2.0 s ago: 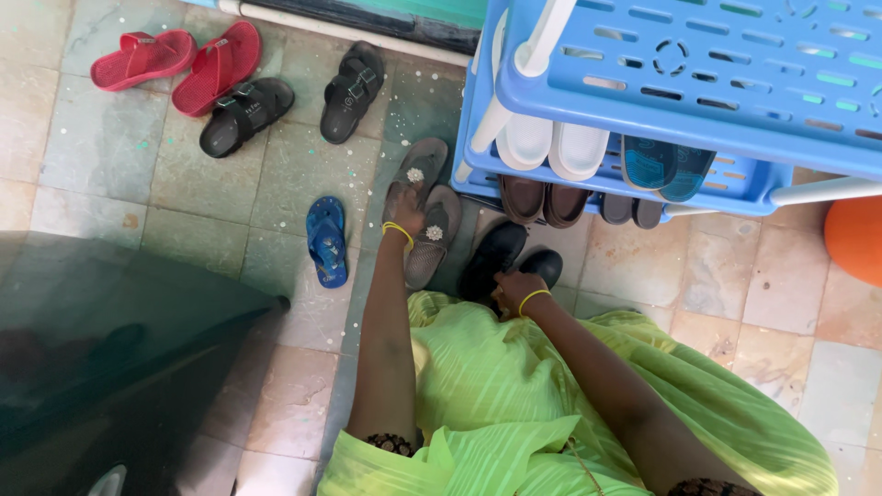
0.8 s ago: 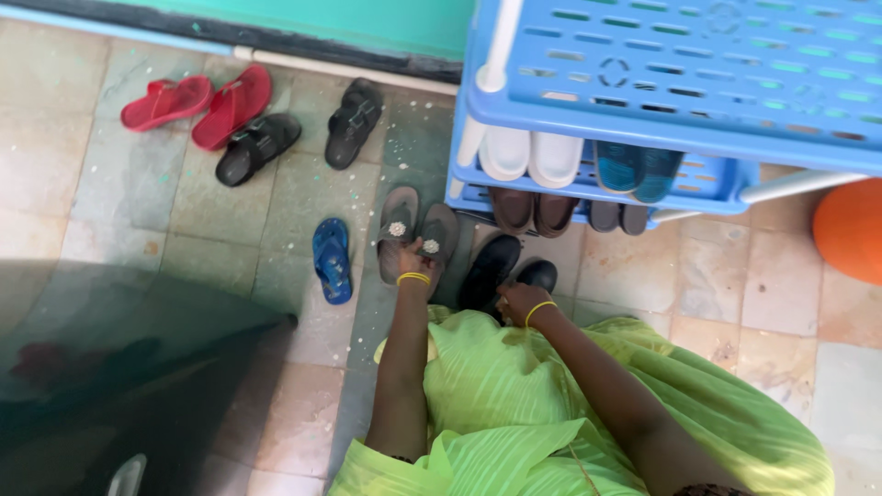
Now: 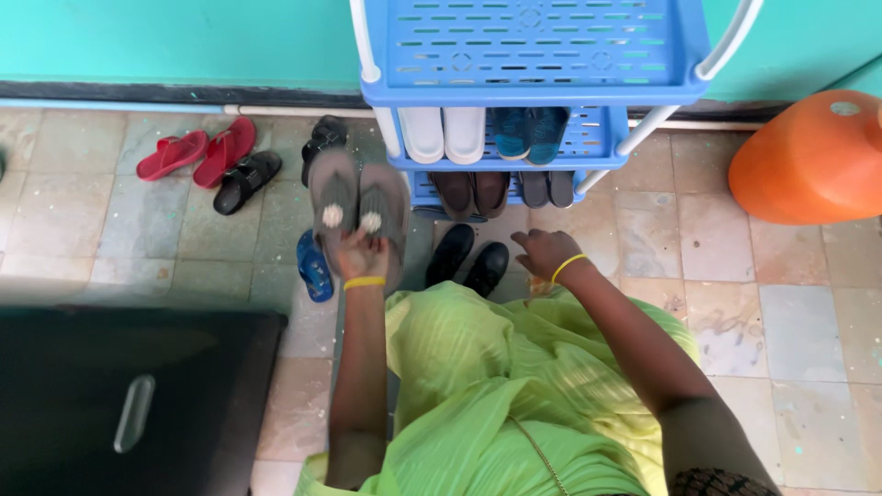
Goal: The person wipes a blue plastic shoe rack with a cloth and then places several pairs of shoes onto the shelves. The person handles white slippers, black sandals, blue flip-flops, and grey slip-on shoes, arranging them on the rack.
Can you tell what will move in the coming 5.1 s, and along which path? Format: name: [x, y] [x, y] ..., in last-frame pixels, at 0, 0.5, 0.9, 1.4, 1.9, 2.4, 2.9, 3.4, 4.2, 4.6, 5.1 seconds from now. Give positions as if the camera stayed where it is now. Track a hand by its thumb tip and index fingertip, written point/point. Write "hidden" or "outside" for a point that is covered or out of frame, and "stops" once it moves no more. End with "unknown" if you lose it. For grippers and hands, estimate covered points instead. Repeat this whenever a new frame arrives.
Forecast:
grey sandal with flower ornament: [333, 214] [410, 188] [516, 157] [514, 165] [523, 168] [484, 189] [508, 176] [590, 44] [526, 36] [555, 11] [561, 14]
grey sandal with flower ornament: [382, 220] [466, 206] [575, 177] [584, 155] [588, 162] [546, 204] [597, 197] [685, 50] [634, 39] [636, 16] [633, 24]
orange checked cloth: [540, 285] [546, 240] [607, 241] [578, 243] [579, 258] [602, 267] [653, 231] [632, 216] [604, 150] [614, 137] [600, 143]
left hand: [363, 229]/[351, 224] [423, 203]/[440, 211] [525, 146]/[534, 156] [538, 139]/[553, 135] [571, 171]/[558, 155] [534, 223]/[511, 192] [566, 224]/[548, 169] [651, 58]/[630, 21] [581, 68]/[571, 23] [589, 62]/outside [585, 74]/[618, 18]
right hand: [521, 261]/[517, 236] [542, 213]/[544, 190] [610, 203]/[622, 188] [586, 191]/[588, 181] [567, 188]/[576, 177] [601, 209]/[582, 211] [684, 171]/[678, 164] [670, 105]/[678, 81] [616, 83]/[635, 50] [625, 72]/outside [618, 76]/[633, 29]

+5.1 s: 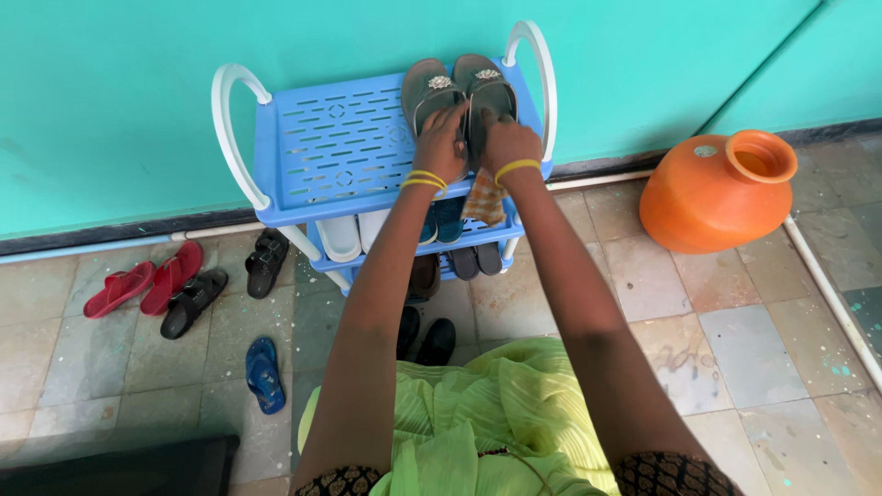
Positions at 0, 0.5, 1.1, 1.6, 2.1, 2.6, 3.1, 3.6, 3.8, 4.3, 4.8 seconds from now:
grey sandal with flower ornament: [433, 105] [428, 124] stops
orange checked cloth: [485, 198] [466, 311] [430, 322] [426, 342] [428, 320] [438, 265] [399, 270] [394, 252] [392, 261] [377, 266] [398, 243]
left hand: [457, 146]/[467, 101] [431, 221]/[462, 188] [427, 208]/[433, 165] [463, 231]/[441, 174] [444, 249]/[433, 204] [432, 270]/[423, 253] [385, 251]/[386, 249] [385, 256]/[379, 249] [384, 257]/[382, 256] [335, 232]/[332, 232] [380, 260]/[375, 254]
right hand: [482, 143]/[483, 107] [465, 244]/[496, 199] [426, 267]/[437, 233] [402, 288]/[408, 243] [427, 265]/[428, 249] [455, 212]/[456, 207] [407, 272]/[405, 249] [407, 237]/[413, 228] [401, 242]/[405, 228] [397, 278]/[376, 249] [420, 288]/[405, 221]

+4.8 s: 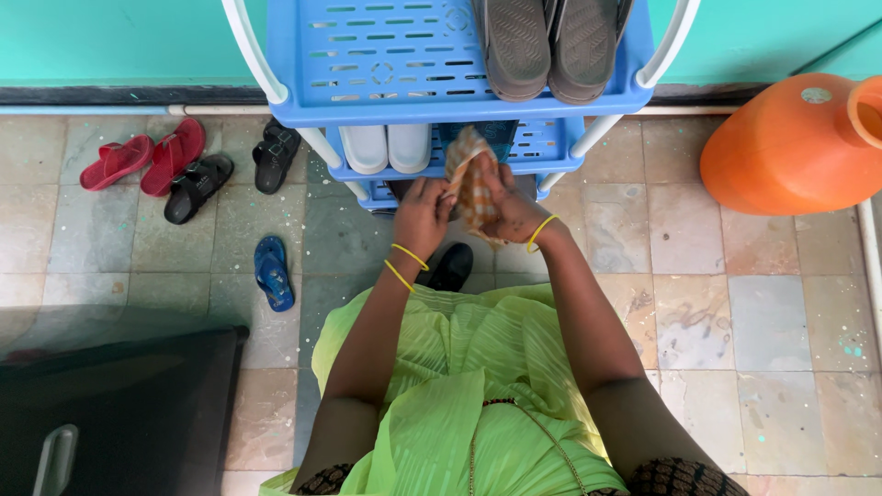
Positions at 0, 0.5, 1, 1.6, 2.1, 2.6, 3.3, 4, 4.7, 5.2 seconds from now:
orange checked cloth: [471, 179] [498, 169] [489, 166] [464, 219] [496, 204] [468, 208] [408, 200] [197, 225] [248, 245] [355, 220]
blue flip-flop: [273, 273] [273, 273] [273, 273] [273, 273] [273, 273] [273, 273] [273, 273] [273, 273] [283, 256] [227, 245]
blue flip-flop: hidden hidden hidden hidden hidden [405, 223] [398, 227] [309, 276] [311, 238] [271, 231]
left hand: [450, 197]/[446, 189] [481, 220]/[479, 193] [499, 235]/[489, 190] [417, 233]/[408, 233] [401, 226]/[393, 197] [406, 241]/[398, 227] [411, 230]/[396, 230] [302, 232]/[283, 221] [295, 244]/[290, 240] [255, 244]/[241, 238]
right hand: [483, 231]/[482, 154] [512, 217]/[523, 138] [494, 205]/[518, 136] [489, 219]/[479, 149] [516, 206]/[498, 154] [492, 205]/[470, 166] [432, 203]/[410, 180] [235, 222]/[198, 210] [271, 244]/[250, 237] [373, 198]/[349, 180]

